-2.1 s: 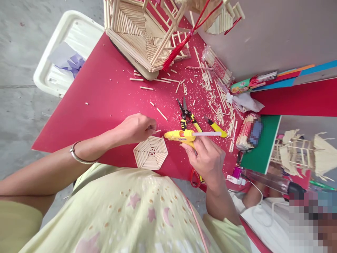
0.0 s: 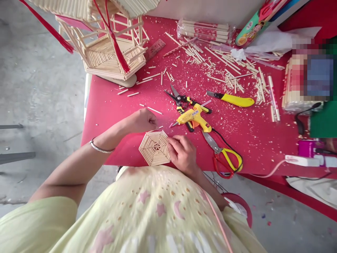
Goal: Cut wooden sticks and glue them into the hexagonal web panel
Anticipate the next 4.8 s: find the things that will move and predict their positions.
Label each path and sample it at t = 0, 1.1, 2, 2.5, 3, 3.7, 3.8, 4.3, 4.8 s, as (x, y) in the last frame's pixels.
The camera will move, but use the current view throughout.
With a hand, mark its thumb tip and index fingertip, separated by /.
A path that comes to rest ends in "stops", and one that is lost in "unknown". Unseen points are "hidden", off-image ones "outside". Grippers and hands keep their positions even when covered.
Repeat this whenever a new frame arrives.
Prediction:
yellow hot glue gun: (192, 116) (194, 115) (182, 114) (183, 114) (187, 108) (192, 110) (189, 113) (191, 104) (185, 113)
short wooden stick: (158, 128) (145, 110) (147, 112) (147, 115) (148, 123) (146, 124) (146, 125) (142, 125) (150, 125)
left hand: (156, 128)/(155, 131) (146, 109)/(143, 114) (147, 110)/(140, 117) (147, 112)/(140, 119) (147, 122)/(145, 126) (146, 123)/(143, 127) (145, 123)/(143, 127) (141, 123)/(139, 128) (153, 125)/(150, 126)
right hand: (170, 144)/(166, 138) (195, 127)/(195, 122) (182, 122)/(187, 110) (182, 122)/(188, 110) (185, 118)/(192, 107) (185, 121)/(192, 118) (183, 123)/(189, 124) (186, 114)/(192, 111) (175, 130)/(177, 122)

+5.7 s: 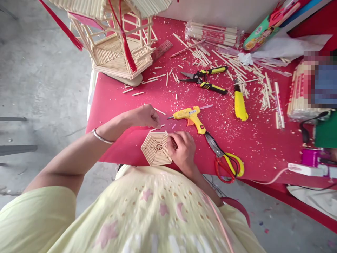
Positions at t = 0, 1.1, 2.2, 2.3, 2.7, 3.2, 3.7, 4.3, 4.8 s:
left hand: (159, 128)/(156, 129) (158, 130)/(157, 132) (158, 131)/(158, 133) (158, 132)/(158, 133) (158, 132)/(157, 133) (157, 131)/(157, 133) (157, 132)/(157, 133) (145, 136)/(132, 142) (148, 144)/(144, 142)
right hand: (170, 139)/(168, 136) (170, 139)/(169, 136) (170, 139)/(169, 136) (170, 139)/(169, 136) (170, 138)/(169, 136) (170, 139)/(168, 137) (170, 138)/(169, 137) (173, 139)/(171, 135) (167, 157)/(172, 140)

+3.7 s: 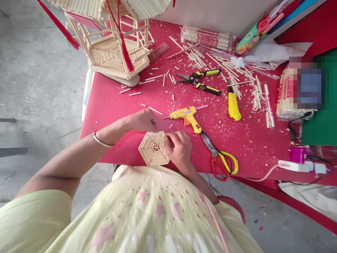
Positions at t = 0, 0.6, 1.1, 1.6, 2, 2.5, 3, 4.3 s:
hexagonal stick web panel: (155, 148) (156, 148) (158, 147) (157, 147) (156, 138) stops
short wooden stick: (156, 110) (156, 110) (156, 110) (156, 110) (156, 110) (155, 110) (158, 112) (162, 119)
left hand: (154, 131)/(154, 133) (142, 136)/(129, 142) (146, 143)/(141, 142) (149, 162)/(147, 148) (135, 146)/(138, 136) (143, 110)/(149, 110) (153, 110)/(154, 112) (157, 120)/(159, 120)
right hand: (167, 138)/(166, 136) (170, 139)/(168, 135) (164, 156)/(169, 140) (173, 153)/(173, 143) (173, 152)/(172, 144) (187, 133)/(185, 124) (194, 118)/(197, 106) (193, 120)/(195, 104)

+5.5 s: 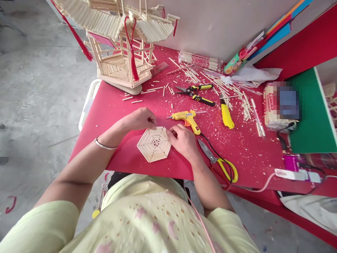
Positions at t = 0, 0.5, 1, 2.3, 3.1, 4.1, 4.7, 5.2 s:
long wooden stick: hidden hidden hidden hidden hidden hidden (216, 71) (220, 65)
left hand: (154, 128)/(154, 128) (154, 128)/(154, 129) (153, 128)/(154, 129) (153, 128)/(154, 130) (152, 127)/(154, 130) (159, 90)/(159, 90) (189, 86)/(188, 86) (176, 93)/(179, 91)
right hand: (168, 132)/(170, 134) (169, 131)/(170, 134) (169, 131)/(170, 134) (168, 131)/(170, 135) (168, 131)/(170, 134) (184, 138)/(182, 137) (222, 81)/(222, 83) (229, 75)/(226, 79)

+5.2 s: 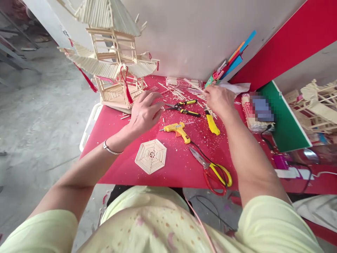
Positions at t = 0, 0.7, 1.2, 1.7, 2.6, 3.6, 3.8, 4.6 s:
long wooden stick: (195, 86) (140, 141) (140, 141) (140, 142) (140, 143) (140, 143) (139, 143) (162, 136)
left hand: (162, 111)/(165, 108) (134, 141)/(139, 141) (134, 142)/(138, 143) (136, 142)/(139, 144) (137, 143)/(139, 145) (136, 144)/(139, 146) (136, 143)/(138, 145) (159, 138)/(157, 139)
right hand: (203, 93)/(202, 95) (155, 139)/(153, 136) (160, 141)/(158, 139) (159, 142)/(157, 140) (159, 141)/(157, 140) (158, 141)/(157, 140) (162, 142)/(160, 138) (190, 143)/(187, 138)

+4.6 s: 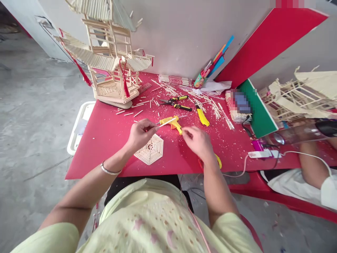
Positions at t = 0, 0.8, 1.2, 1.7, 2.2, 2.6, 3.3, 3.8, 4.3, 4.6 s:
black and yellow snips: (174, 103) (179, 93) (166, 103) (165, 103) (165, 104) (165, 104) (170, 108) (178, 98) (180, 94) (180, 94)
long wooden stick: (161, 126) (149, 85) (151, 87) (153, 90) (153, 91) (154, 92) (150, 106) hidden hidden hidden
left hand: (158, 127)/(156, 129) (148, 92)/(147, 97) (150, 93)/(148, 97) (152, 95)/(151, 99) (152, 97)/(151, 100) (154, 98)/(153, 104) (155, 106)/(153, 110) (156, 99)/(155, 100) (155, 97)/(156, 98) (157, 108)/(157, 107)
right hand: (185, 132)/(182, 129) (185, 104)/(184, 94) (171, 114)/(169, 101) (171, 115)/(168, 102) (171, 116)/(167, 104) (170, 116)/(168, 104) (176, 117)/(172, 105) (181, 106)/(182, 97) (172, 104)/(170, 97) (155, 97)/(152, 99)

